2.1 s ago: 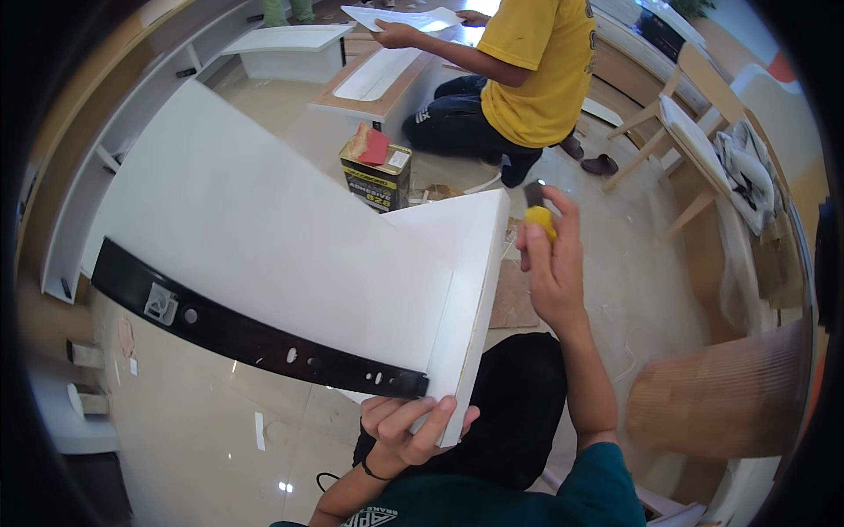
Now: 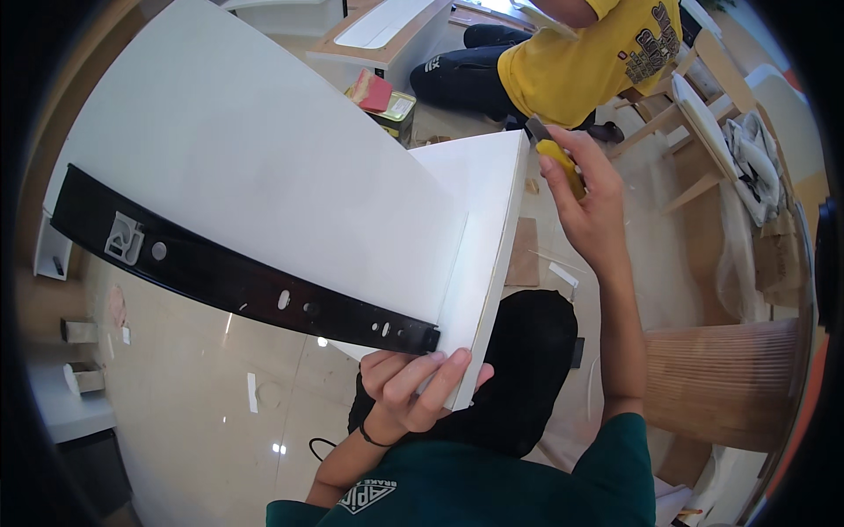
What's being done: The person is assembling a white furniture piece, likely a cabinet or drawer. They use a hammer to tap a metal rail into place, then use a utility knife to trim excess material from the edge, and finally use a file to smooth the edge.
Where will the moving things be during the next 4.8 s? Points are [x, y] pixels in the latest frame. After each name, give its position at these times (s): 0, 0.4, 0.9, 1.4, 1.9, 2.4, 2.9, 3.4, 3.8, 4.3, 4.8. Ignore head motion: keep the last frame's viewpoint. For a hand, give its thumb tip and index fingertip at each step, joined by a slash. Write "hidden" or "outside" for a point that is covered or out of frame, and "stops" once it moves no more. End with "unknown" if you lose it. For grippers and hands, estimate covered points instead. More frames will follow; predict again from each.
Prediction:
white drawer with black metal rail: [290, 211] [287, 208] [306, 230] [304, 227] [307, 234] [327, 244] [326, 238] [340, 243] [339, 239] [322, 228] [326, 231]
yellow utility knife: [558, 158] [542, 148] [533, 158] [559, 193] [556, 141] [544, 145] [556, 143] [551, 144] [535, 190] [548, 153] [534, 166]
left hand: [483, 365]/[464, 359] [490, 367]/[473, 347] [494, 375]/[467, 354] [491, 363]/[474, 345] [490, 367]/[478, 349] [493, 378]/[477, 349] [489, 374]/[476, 348] [498, 379]/[472, 355] [499, 375]/[477, 351] [481, 414]/[451, 372] [478, 412]/[439, 387]
right hand: [549, 161]/[547, 134] [535, 148]/[530, 121] [536, 167]/[522, 140] [548, 199]/[538, 168] [546, 140]/[537, 112] [535, 144]/[524, 118] [543, 144]/[539, 116] [538, 142]/[531, 113] [538, 194]/[519, 167] [540, 153]/[533, 125] [531, 170]/[518, 143]

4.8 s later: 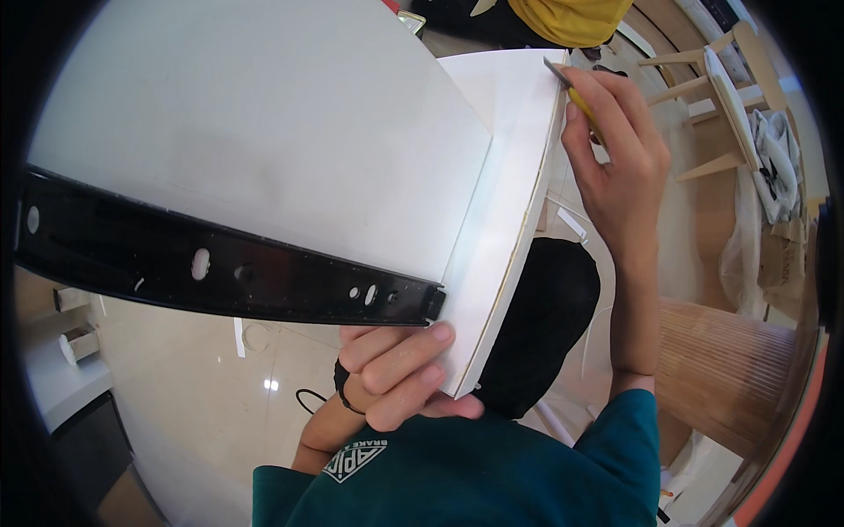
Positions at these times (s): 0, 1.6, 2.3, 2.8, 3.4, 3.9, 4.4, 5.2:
white drawer with black metal rail: [303, 165] [316, 166] [315, 153] [324, 150] [311, 139] [322, 139] [310, 142] [317, 150]
yellow utility knife: [579, 103] [508, 256] [565, 133] [490, 333] [583, 115] [506, 285] [637, 339] [657, 382]
left hand: [487, 402]/[443, 372] [459, 346]/[453, 361] [490, 317]/[440, 333] [480, 324]/[441, 324] [461, 309]/[439, 317] [462, 304]/[441, 314] [492, 323]/[442, 320] [490, 348]/[458, 341]
right hand: [572, 108]/[563, 71] [548, 258]/[528, 228] [568, 147]/[555, 108] [521, 346]/[484, 337] [573, 119]/[563, 82] [523, 305]/[503, 277] [633, 349]/[655, 316] [762, 457]/[773, 425]

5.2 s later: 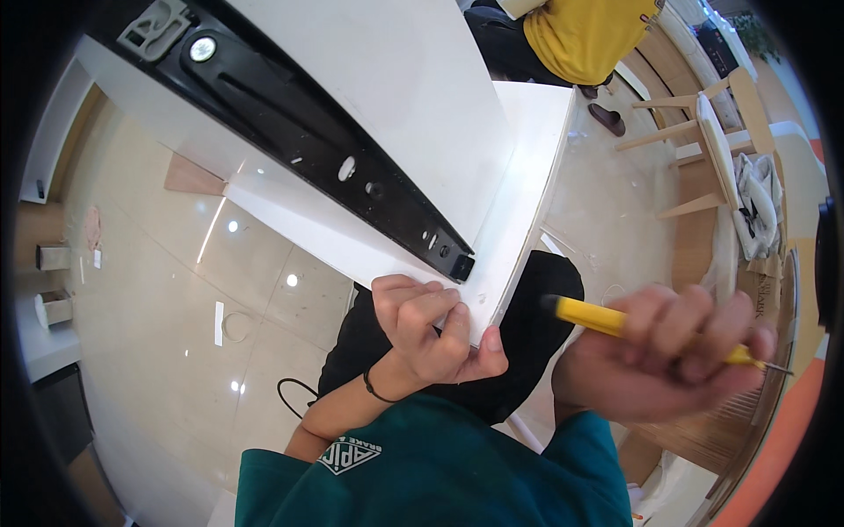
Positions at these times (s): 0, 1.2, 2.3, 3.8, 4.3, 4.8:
white drawer with black metal rail: [363, 132] [356, 127] [365, 174] [394, 217] [400, 219] [401, 217]
yellow utility knife: [646, 329] [621, 216] [601, 229] [534, 347] [544, 341] [549, 340]
left hand: [492, 327]/[466, 314] [498, 346]/[472, 301] [486, 341]/[483, 302] [479, 290]/[523, 283] [484, 286]/[526, 289] [486, 286]/[525, 282]
right hand: [750, 389]/[751, 342] [637, 207]/[638, 169] [637, 218]/[636, 191] [515, 350]/[516, 343] [521, 344]/[524, 334] [526, 344]/[524, 330]

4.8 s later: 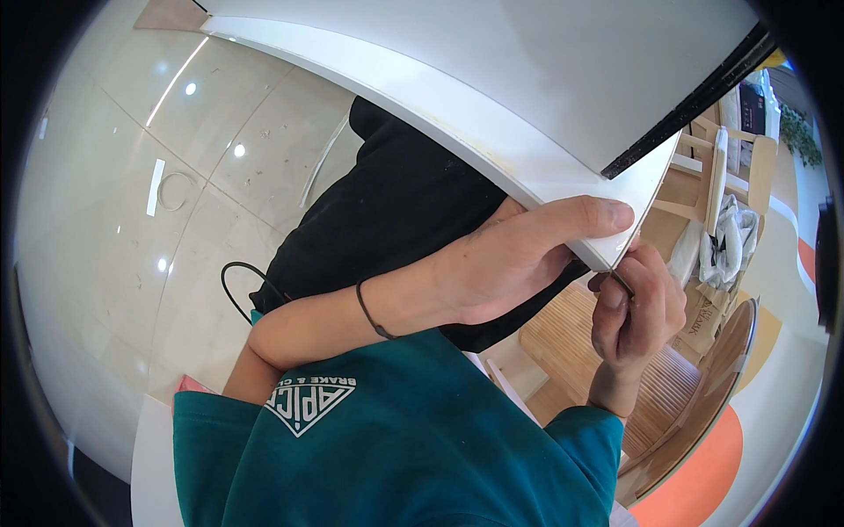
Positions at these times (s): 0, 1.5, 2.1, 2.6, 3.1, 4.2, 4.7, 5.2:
white drawer with black metal rail: [514, 72] [563, 90] [559, 97] [522, 76] [620, 36] outside outside outside
yellow utility knife: [622, 283] [580, 275] [574, 274] [661, 296] [628, 245] [586, 298] [614, 292] [714, 273]
strip of clear protective film: hidden hidden hidden hidden hidden [620, 156] [645, 157] [732, 206]
left hand: [617, 202]/[634, 214] [613, 189]/[638, 228] [614, 186]/[633, 235] [526, 251]/[538, 223] [535, 254]/[566, 277] [556, 278]/[542, 253] [537, 271]/[542, 241] [551, 274]/[572, 228]
right hand: [590, 278]/[602, 263] [586, 277]/[595, 265] [582, 284]/[595, 273] [632, 278]/[635, 252] [639, 201]/[634, 171] [538, 275]/[571, 257] [568, 259]/[601, 258] [753, 281]/[753, 271]

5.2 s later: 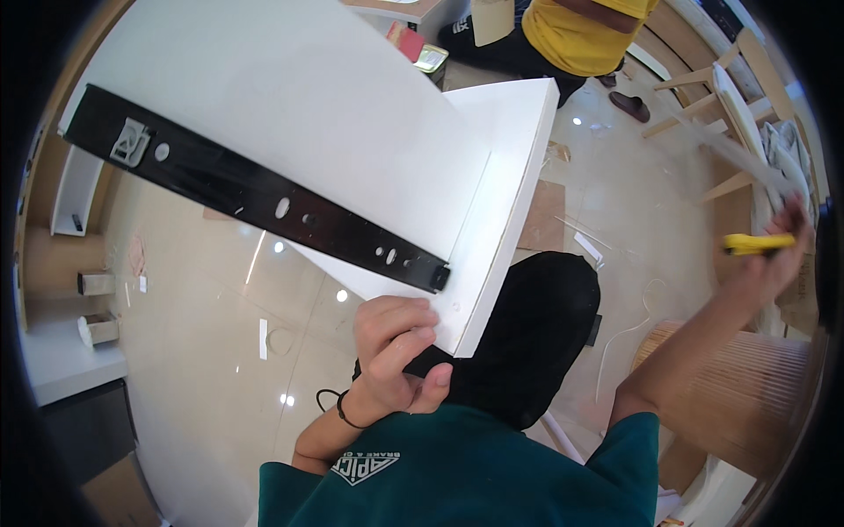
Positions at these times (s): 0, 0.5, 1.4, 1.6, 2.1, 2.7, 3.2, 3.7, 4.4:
white drawer with black metal rail: [323, 158] [339, 144] [326, 162] [330, 151] [331, 154] [344, 163] [358, 167] stops
yellow utility knife: [757, 244] [611, 286] [623, 193] [583, 129] [586, 115] [578, 161] [504, 273] [547, 195] [585, 110]
left hand: [455, 360]/[428, 331] [442, 361]/[425, 325] [483, 348]/[477, 333] [467, 334]/[473, 324] [439, 309]/[452, 304] [446, 311]/[446, 306] [458, 313]/[435, 310] [470, 324]/[430, 309] [475, 319]/[441, 307]
right hand: [797, 217]/[792, 204] [614, 246]/[614, 244] [636, 134]/[624, 121] [584, 113]/[577, 95] [570, 99]/[564, 79] [555, 140]/[548, 121] [517, 281]/[503, 256] [528, 337]/[518, 323] [567, 93]/[569, 79]

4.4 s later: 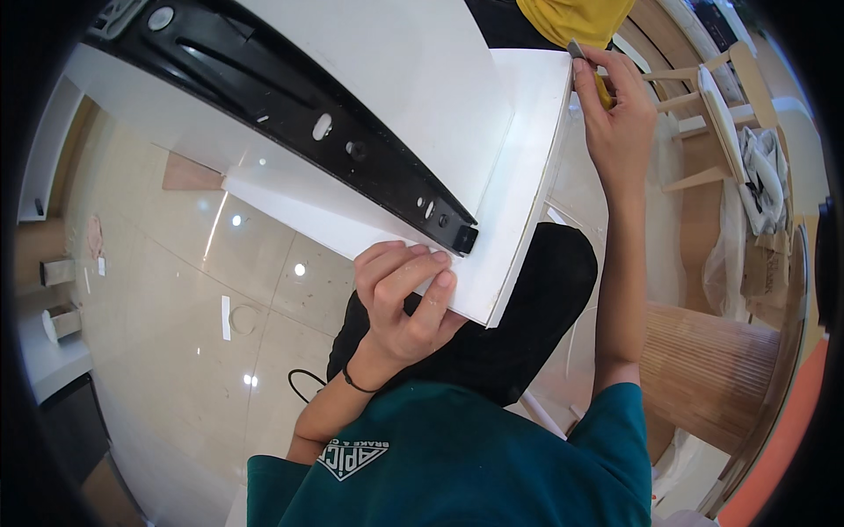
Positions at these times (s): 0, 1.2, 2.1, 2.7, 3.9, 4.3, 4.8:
white drawer with black metal rail: [356, 112] [359, 140] [358, 148] hidden [363, 137] [352, 111] [358, 127]
yellow utility knife: [597, 84] [587, 165] [597, 117] [601, 91] [540, 361] [598, 146] [594, 103]
right hand: [582, 66]/[583, 53] [570, 138]/[564, 119] [514, 331]/[503, 331] [580, 67]/[582, 57] [469, 366]/[452, 371] [578, 118]/[580, 108] [578, 76]/[578, 63]

